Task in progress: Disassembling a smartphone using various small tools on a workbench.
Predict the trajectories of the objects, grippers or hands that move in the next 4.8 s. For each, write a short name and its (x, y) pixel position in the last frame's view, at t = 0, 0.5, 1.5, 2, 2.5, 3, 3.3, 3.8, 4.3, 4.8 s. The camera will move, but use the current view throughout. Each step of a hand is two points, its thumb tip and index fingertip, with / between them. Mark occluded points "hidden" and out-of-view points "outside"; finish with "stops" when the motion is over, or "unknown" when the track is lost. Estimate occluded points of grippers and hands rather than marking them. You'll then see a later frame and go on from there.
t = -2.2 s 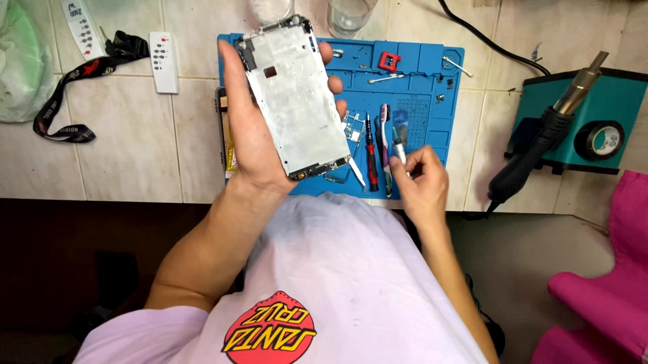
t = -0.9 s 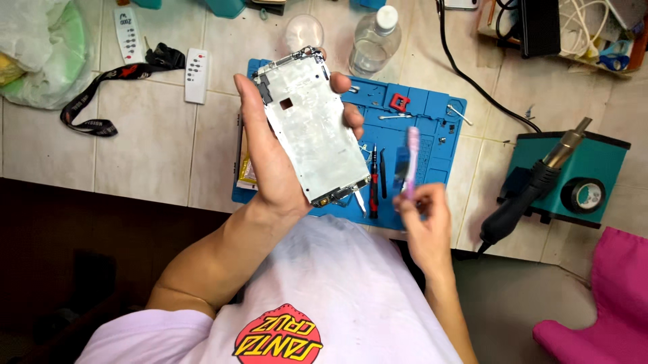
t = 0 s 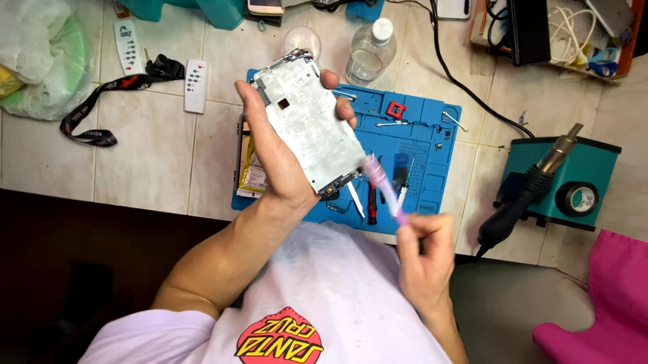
silver smartphone midframe: (309, 123) (309, 113) (319, 118) (323, 118) (324, 118) (334, 126) (342, 133) (348, 140) (370, 141) (355, 200)
purple and white toothbrush: (390, 199) (379, 209) (384, 209) (372, 215) (369, 219) (423, 179) (420, 183) (432, 166) stops
left hand: (237, 86)/(315, 77) (236, 82)/(311, 58) (247, 79)/(331, 76) (255, 79)/(336, 75) (255, 79)/(338, 76) (273, 76)/(351, 72) (282, 73)/(366, 79) (284, 92)/(368, 91) (317, 136)/(351, 88) (329, 140)/(357, 150)
right hand: (406, 228)/(410, 227) (394, 235)/(404, 227) (395, 237)/(405, 230) (387, 237)/(395, 238) (384, 243)/(394, 245) (420, 199)/(428, 200) (415, 201)/(427, 199) (380, 222)/(377, 211) (410, 185)/(405, 183) (390, 169)/(389, 177)

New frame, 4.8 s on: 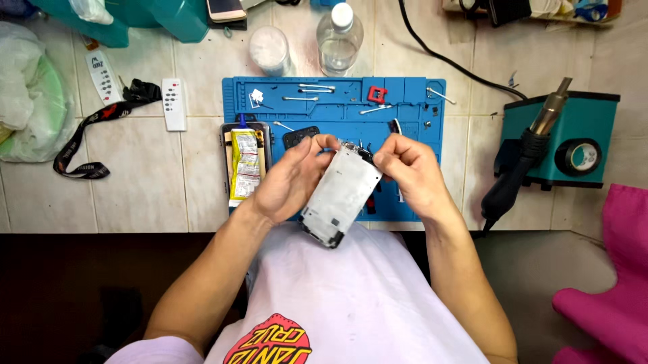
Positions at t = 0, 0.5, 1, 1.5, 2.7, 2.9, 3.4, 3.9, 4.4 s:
silver smartphone midframe: (342, 195) (351, 204) (356, 261) (339, 254) (340, 255) (339, 255) (342, 258) (342, 243) (343, 246)
metal pry tool with black grip: (330, 197) (330, 197) (330, 197) hidden (392, 214) (392, 213) (389, 213) (395, 208) (395, 206)
left hand: (304, 140)/(337, 144) (326, 138)/(379, 138) (317, 172)/(385, 168) (293, 179)/(368, 175) (295, 189)/(364, 192) (296, 192)/(362, 192) (306, 189)/(367, 190) (305, 172)/(368, 179) (304, 181)/(370, 182)
right hand: (374, 158)/(375, 166) (392, 132)/(377, 145) (412, 194)/(425, 186) (376, 183)/(381, 189) (385, 217)/(386, 212) (383, 219)/(386, 211) (378, 208)/(379, 199) (383, 207)/(385, 198) (383, 206)/(385, 194)

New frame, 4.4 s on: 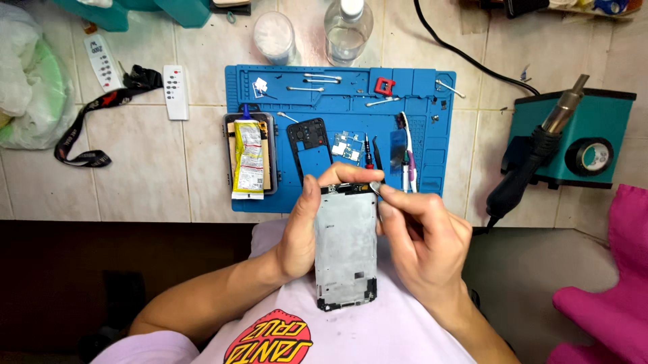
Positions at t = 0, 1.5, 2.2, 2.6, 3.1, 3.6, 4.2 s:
metal pry tool with black grip: (402, 211) (418, 209) (421, 217) (417, 209) stops
left hand: (308, 180)/(374, 181) (309, 181)/(375, 179) (318, 183)/(383, 195) (322, 186)/(380, 197) stops
right hand: (387, 205)/(389, 193) (409, 210)/(412, 192) (400, 212)/(409, 211) (395, 201)/(404, 202) (405, 201)/(407, 206) (404, 196)/(410, 201) (402, 200)/(413, 206)

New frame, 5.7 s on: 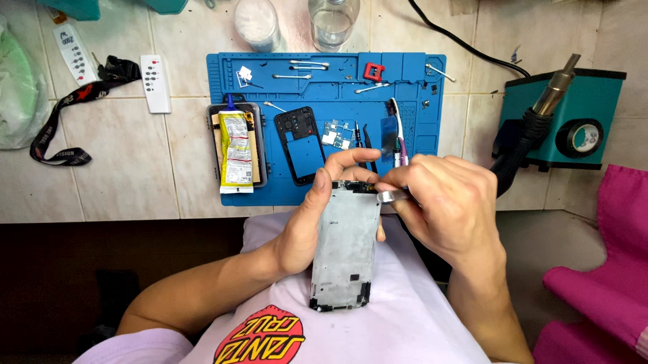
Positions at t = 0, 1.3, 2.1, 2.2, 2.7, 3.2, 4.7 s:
metal pry tool with black grip: (405, 193) (415, 188) (434, 186) (435, 179) (436, 168) (376, 211) (370, 213)
left hand: (321, 174)/(375, 156) (328, 173)/(379, 167) (322, 174)/(381, 166) (321, 174)/(382, 168) (303, 172)/(380, 186) (312, 176)/(373, 194) (315, 184)/(365, 195)
right hand: (382, 179)/(397, 185) (380, 192)/(388, 190) (412, 173)/(419, 194) (412, 171)/(416, 180) (425, 176)/(433, 145) (348, 204)/(350, 197) (335, 204)/(346, 204)

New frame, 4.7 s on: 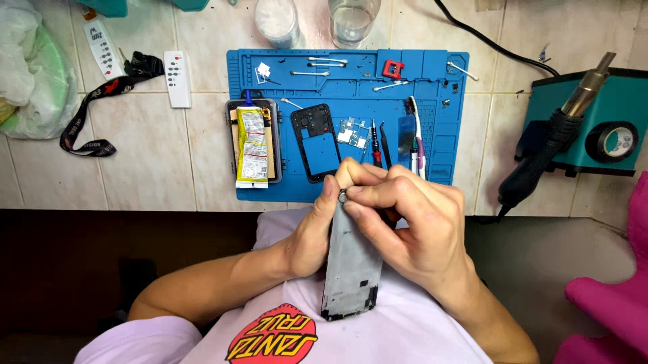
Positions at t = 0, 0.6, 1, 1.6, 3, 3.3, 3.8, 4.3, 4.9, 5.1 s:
silver smartphone midframe: (354, 254) (359, 257) (359, 259) (365, 201) (356, 194) (358, 199) (367, 195) stops
metal pry tool with black grip: (386, 212) (395, 209) (393, 213) (402, 159) (386, 153) (393, 155) (417, 147) (421, 155) (408, 148) (409, 144)
left hand: (330, 180)/(381, 194) (338, 186)/(383, 195) (340, 189)/(384, 197) (351, 139)/(395, 143) (339, 127)/(385, 133) (343, 131)/(389, 136) (349, 143)/(364, 152) (357, 143)/(357, 149) (355, 130)/(339, 139) (355, 128)/(340, 139)
right hand: (350, 201)/(361, 202) (364, 204)/(374, 195) (356, 206)/(366, 203) (386, 152)/(386, 142) (362, 148)/(362, 148) (364, 146)/(361, 143) (399, 150)/(392, 157) (397, 152)/(396, 168) (386, 147)/(396, 172) (387, 145)/(396, 171)

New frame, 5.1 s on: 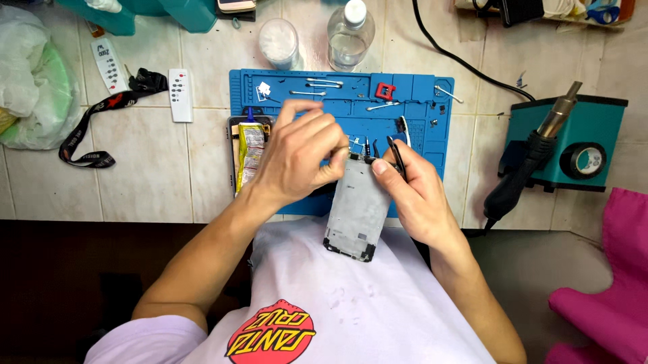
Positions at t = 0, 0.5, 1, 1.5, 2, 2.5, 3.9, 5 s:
silver smartphone midframe: (359, 208) (359, 209) (358, 210) (354, 207) (357, 207) (355, 211) (377, 157) (315, 211)
metal pry tool with black grip: (398, 160) (397, 161) (394, 164) (393, 166) (395, 164) (387, 165) (443, 167) (414, 182)
left hand: (349, 145)/(334, 154) (349, 147)/(348, 151) (352, 147)/(342, 153) (338, 137)/(336, 153) (347, 156)/(338, 150) (347, 147)/(337, 150) (380, 211)/(368, 106) (356, 243)/(353, 182)
right hand: (378, 161)/(386, 185) (378, 164)/(384, 185) (375, 166)/(380, 186) (373, 165)/(378, 189) (376, 164)/(383, 190) (372, 162)/(382, 191) (437, 164)/(420, 161) (390, 175)/(384, 194)

